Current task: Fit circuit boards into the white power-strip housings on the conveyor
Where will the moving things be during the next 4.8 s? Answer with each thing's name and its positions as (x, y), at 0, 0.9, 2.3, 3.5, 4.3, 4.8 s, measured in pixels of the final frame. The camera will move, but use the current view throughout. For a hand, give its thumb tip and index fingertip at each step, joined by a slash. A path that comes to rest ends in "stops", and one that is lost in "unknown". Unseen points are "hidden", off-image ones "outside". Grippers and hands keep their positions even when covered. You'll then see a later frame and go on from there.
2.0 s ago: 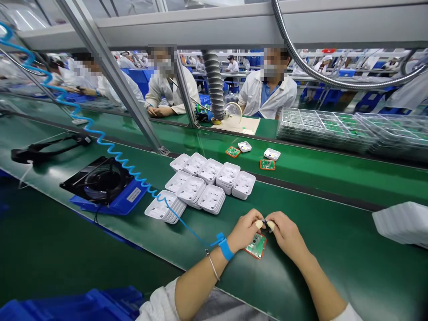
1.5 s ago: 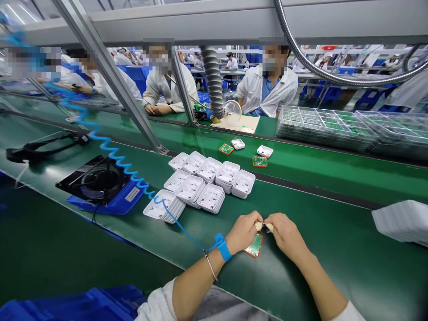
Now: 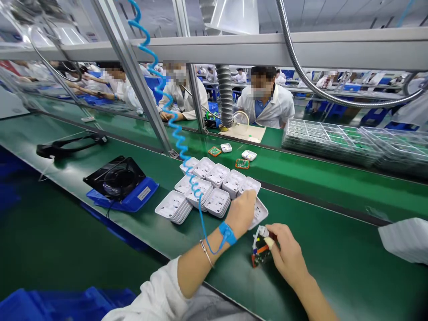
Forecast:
green circuit board with orange frame: (261, 254) (284, 259) (280, 231) (281, 215) (276, 219) (279, 229)
white power-strip housing: (257, 212) (271, 237) (257, 222) (261, 210) (257, 215) (267, 216)
left hand: (250, 199)/(255, 199) (264, 228)/(269, 223) (263, 221)/(268, 219) (264, 223)/(269, 219) (263, 224)/(267, 219) (262, 223)/(268, 216)
right hand: (272, 238)/(265, 229) (274, 231)/(273, 225) (270, 232)/(268, 235) (272, 233)/(271, 234) (269, 234)/(267, 237) (274, 238)/(273, 237)

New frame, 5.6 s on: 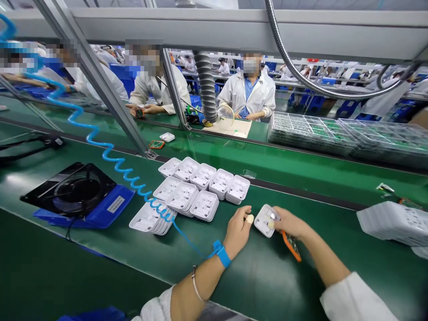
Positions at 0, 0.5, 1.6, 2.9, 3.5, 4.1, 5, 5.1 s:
green circuit board with orange frame: (292, 246) (180, 149) stops
white power-strip housing: (266, 220) (192, 150) stops
green circuit board with orange frame: (409, 203) (409, 203) (409, 203) (409, 203) (409, 203) (286, 249) (282, 241) (283, 242)
left hand: (250, 218)/(253, 209) (266, 236)/(271, 232) outside (293, 251)/(291, 253) (265, 221)/(269, 218) (266, 223)/(263, 220) (272, 219)/(270, 222) (272, 219)/(271, 222)
right hand: (271, 220)/(269, 212) (279, 192)/(285, 184) (284, 185)/(280, 185) (337, 182)/(338, 181) (289, 203)/(285, 200) (280, 216)/(277, 216) (283, 224)/(275, 223) (282, 223)/(275, 224)

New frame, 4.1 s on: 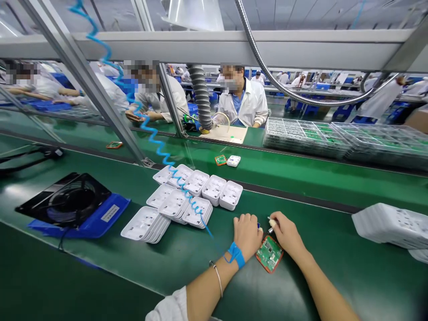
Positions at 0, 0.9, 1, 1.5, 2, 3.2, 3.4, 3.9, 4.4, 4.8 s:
green circuit board with orange frame: (270, 253) (262, 246) (263, 247) (263, 246) (259, 247) (244, 263) (241, 264) (254, 265) (266, 248) (274, 237)
white power-strip housing: hidden hidden hidden hidden hidden (202, 217) (238, 234) (243, 244) (247, 236) (249, 237)
left hand: (259, 228)/(257, 225) (264, 224)/(262, 227) (264, 224)/(263, 228) (265, 226)/(264, 229) (253, 221)/(255, 222) (197, 207)/(202, 196) (240, 228)/(248, 211) (248, 231)/(252, 224) (250, 224)/(252, 222) (250, 224)/(253, 224)
right hand: (273, 221)/(271, 221) (275, 229)/(268, 229) (275, 229)/(268, 229) (273, 229)/(268, 231) (269, 223)/(264, 215) (261, 233)/(257, 227) (261, 237)/(255, 229) (261, 234)/(254, 228) (258, 233)/(256, 230) (257, 233)/(257, 234)

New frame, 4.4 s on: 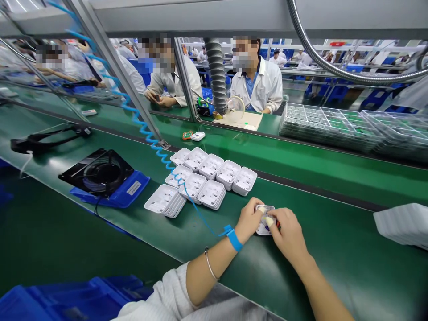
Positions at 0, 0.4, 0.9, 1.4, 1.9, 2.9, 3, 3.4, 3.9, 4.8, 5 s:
green circuit board with orange frame: (286, 231) (291, 222) (276, 216) (276, 219) (284, 214) (283, 245) (286, 234) (279, 135) stops
white power-strip housing: (265, 220) (264, 219) (250, 213) (252, 214) (265, 216) (261, 212) (268, 205) (297, 137) stops
left hand: (263, 210)/(265, 209) (262, 210)/(266, 211) (261, 210)/(264, 210) (260, 211)/(265, 210) (256, 209)/(262, 206) (260, 210)/(265, 202) (257, 206)/(260, 200) (259, 214)/(265, 211) (272, 202)/(272, 205) (271, 206)/(271, 207) (270, 207)/(271, 207)
right hand: (271, 219)/(269, 216) (269, 219)/(268, 220) (269, 220)/(266, 221) (267, 223)/(265, 225) (271, 225)/(269, 223) (271, 227)/(271, 222) (277, 214)/(277, 210) (282, 189)/(282, 182) (275, 194)/(269, 192) stops

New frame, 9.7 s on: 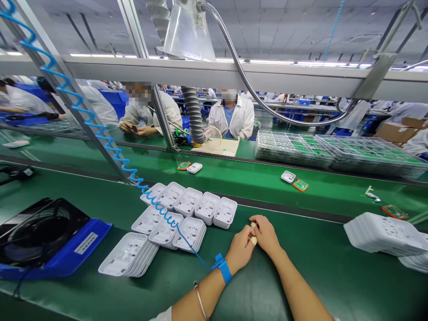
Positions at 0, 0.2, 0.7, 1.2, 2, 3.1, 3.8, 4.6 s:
green circuit board with orange frame: (395, 211) (395, 211) (395, 211) (395, 211) (395, 211) (395, 211) (317, 240) (258, 261)
right hand: (257, 226)/(250, 222) (256, 226)/(250, 222) (256, 226)/(250, 222) (256, 226)/(249, 222) (256, 225)/(250, 222) (323, 197)/(328, 195) unknown

